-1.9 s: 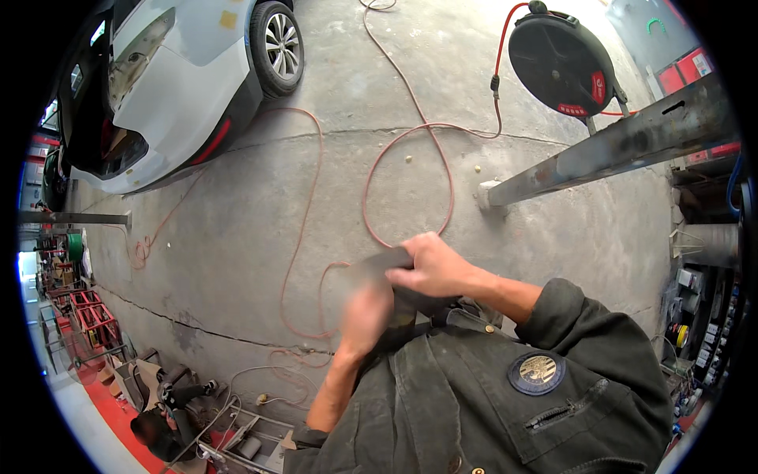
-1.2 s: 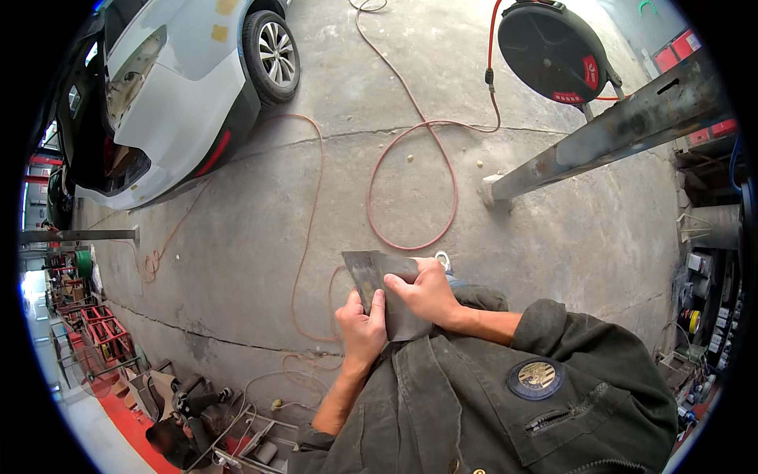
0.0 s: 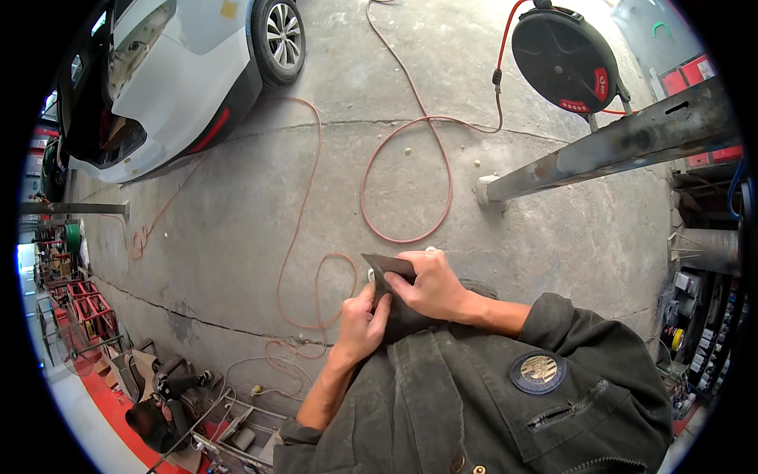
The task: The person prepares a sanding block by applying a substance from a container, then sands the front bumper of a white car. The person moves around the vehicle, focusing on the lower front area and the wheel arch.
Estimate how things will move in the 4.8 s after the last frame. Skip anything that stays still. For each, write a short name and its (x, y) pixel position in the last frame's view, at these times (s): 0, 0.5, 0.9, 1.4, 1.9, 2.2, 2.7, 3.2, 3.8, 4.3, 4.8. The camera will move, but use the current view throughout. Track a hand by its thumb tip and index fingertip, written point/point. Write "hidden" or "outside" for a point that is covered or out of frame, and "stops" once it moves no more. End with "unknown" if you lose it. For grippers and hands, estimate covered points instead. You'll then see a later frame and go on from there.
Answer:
stained metal putty scraper: (391, 310) (378, 276) (357, 284) (359, 286) (353, 237) (354, 287) (362, 235) (385, 250) (396, 248) (394, 294) (330, 379)
plain metal putty scraper: (394, 270) (414, 242) (388, 276) (387, 255) (368, 273) (370, 256) (387, 253) (416, 262) (424, 224) (416, 271) (386, 309)
left hand: (388, 296)/(387, 287) (384, 288)/(386, 275) (368, 302)/(371, 270) (362, 299)/(370, 276) (352, 285)/(360, 256) (352, 282)/(362, 260) (364, 252)/(338, 221) (394, 255)/(388, 251) (379, 236)/(387, 249) (373, 278)/(386, 285) (335, 383)/(338, 388)
right hand: (391, 277)/(398, 274) (396, 230)/(394, 221) (367, 261)/(367, 248) (361, 257)/(362, 245) (352, 265)/(348, 249) (351, 242)/(357, 238) (374, 217)/(361, 231) (402, 240)/(403, 237) (432, 220)/(425, 235) (428, 278)/(418, 268) (394, 307)/(393, 305)

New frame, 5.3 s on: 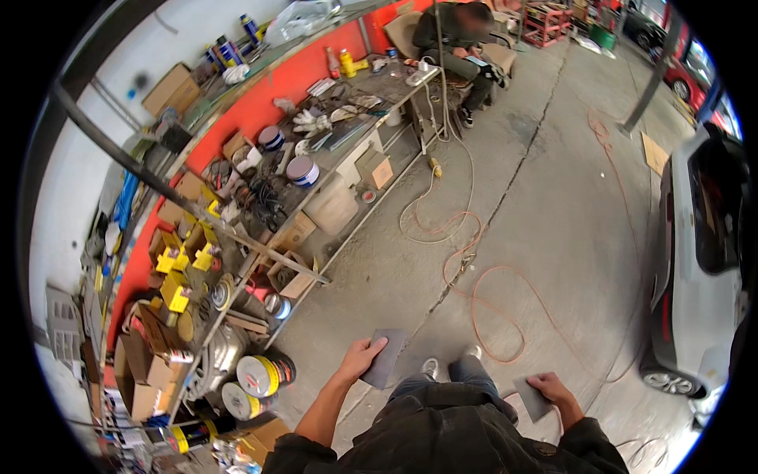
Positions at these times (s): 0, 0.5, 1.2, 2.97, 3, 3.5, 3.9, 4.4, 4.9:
stained metal putty scraper: (384, 358) (346, 376) (582, 363) hidden hidden hidden hidden hidden hidden
plain metal putty scraper: (534, 397) (556, 320) (572, 397) hidden hidden hidden hidden hidden hidden
left hand: (383, 337)/(386, 355) (338, 362)/(334, 371) (599, 357)/(589, 365) unknown
right hand: (527, 385)/(529, 392) (551, 297)/(555, 307) (591, 384)/(578, 390) unknown

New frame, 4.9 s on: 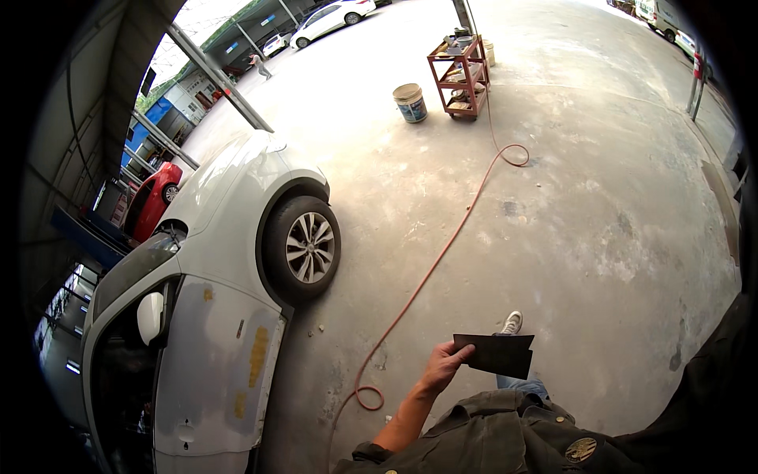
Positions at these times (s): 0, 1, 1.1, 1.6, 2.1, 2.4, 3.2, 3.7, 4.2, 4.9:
stained metal putty scraper: (494, 354) (465, 78) (476, 70) (487, 55) (492, 35) (479, 34) (457, 45) stops
plain metal putty scraper: (507, 367) (478, 82) (488, 72) (516, 46) (514, 41) (487, 37) hidden hidden hidden hidden
left hand: (466, 348)/(474, 345) (455, 78)/(460, 78) (464, 69)/(469, 70) (482, 55)/(485, 58) (486, 37)/(489, 38) (472, 36)/(475, 37) (457, 43)/(459, 46) stops
right hand: outside outside (503, 12)/(501, 16) (516, 46)/(517, 49) (518, 39)/(518, 43) (484, 35)/(484, 37) (464, 53)/(463, 54) (454, 47)/(452, 47) (450, 49)/(448, 50) (452, 53)/(450, 54)

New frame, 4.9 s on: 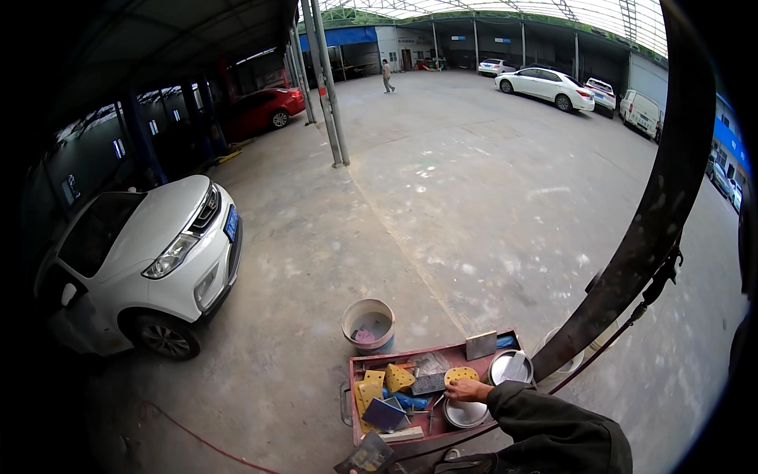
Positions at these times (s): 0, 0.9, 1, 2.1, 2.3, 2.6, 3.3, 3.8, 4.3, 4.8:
small whitish hardener tube: (514, 366) (514, 366) (514, 366) (514, 366) (514, 366) (514, 366) (514, 365) (469, 403) stops
right hand: (452, 399)/(447, 394) (450, 407)/(444, 404) (454, 405)/(451, 402) (527, 368)/(533, 365) (528, 359)/(529, 357) (529, 353)/(533, 351) (511, 369)/(520, 370) (473, 405)/(484, 403) (499, 389)/(505, 388) (505, 390)/(507, 388)

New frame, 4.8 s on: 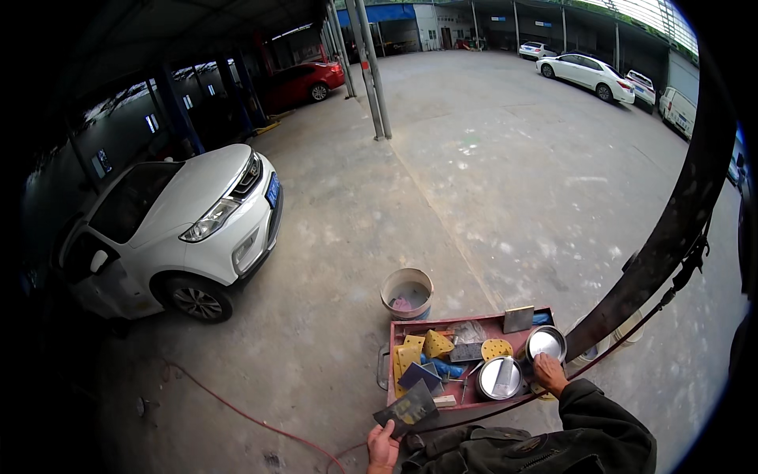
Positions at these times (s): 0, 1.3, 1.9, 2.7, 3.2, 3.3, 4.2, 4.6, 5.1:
stained metal putty scraper: (407, 409) (427, 413) (482, 411) (463, 409) (460, 400) (459, 397) (447, 401) (459, 384) (483, 372)
plain metal putty scraper: hidden hidden (538, 359) (530, 346) (543, 348) (549, 348) (535, 349) (562, 342) (529, 358)
round metal can lid: (546, 346) (499, 377) stops
left hand: (389, 421)/(395, 415) (406, 417)/(414, 411) (469, 407)/(476, 394) (445, 406)/(451, 401) (443, 399)/(448, 395) (442, 397)/(446, 392) (430, 401)/(435, 396) (445, 383)/(451, 377) (465, 358)/(473, 350)
right hand: (536, 365)/(539, 363) (518, 391)/(514, 391) (545, 364)/(543, 361) (536, 345)/(535, 344) (550, 347)/(549, 343) (553, 348)/(553, 345) (541, 350)/(539, 346) (570, 342)/(568, 341) (549, 373)/(539, 367)

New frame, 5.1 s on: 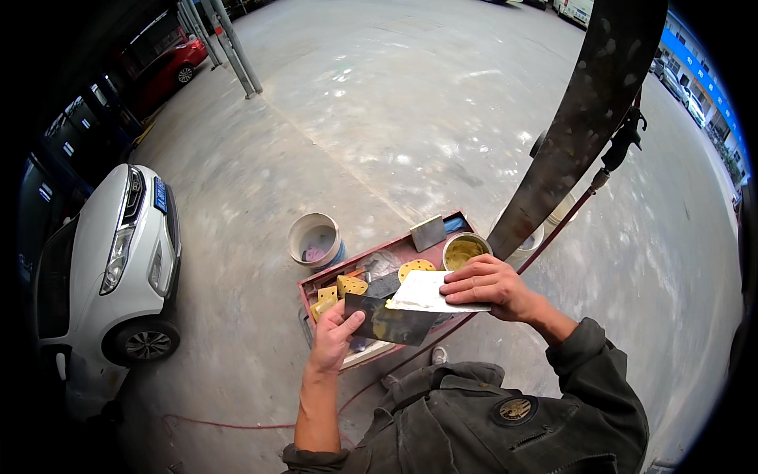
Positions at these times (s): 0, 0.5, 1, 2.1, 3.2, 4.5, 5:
stained metal putty scraper: (388, 321) (367, 318) (358, 323) (385, 324) (345, 354) (342, 363) (335, 364)
plain metal putty scraper: (436, 292) (408, 292) (408, 287) (366, 305) (317, 358) (313, 364) (308, 364)
small whitish hardener tube: hidden hidden hidden hidden hidden (428, 296) (459, 245)
round metal can lid: (432, 301) (432, 301) (432, 301) (432, 301) (427, 301) (465, 260) (465, 260)
left hand: (360, 313)/(368, 299) (342, 323)/(344, 307) (332, 325)/(333, 308) (361, 330)/(366, 323) (326, 370)/(328, 364) (324, 379)/(327, 373) (319, 380)/(323, 374)
right hand: (468, 302)/(451, 300) (439, 293)/(425, 283) (430, 284)/(417, 279) (405, 317)/(398, 315) (446, 307)/(444, 307) (423, 312)/(439, 309) (456, 257)/(465, 252)

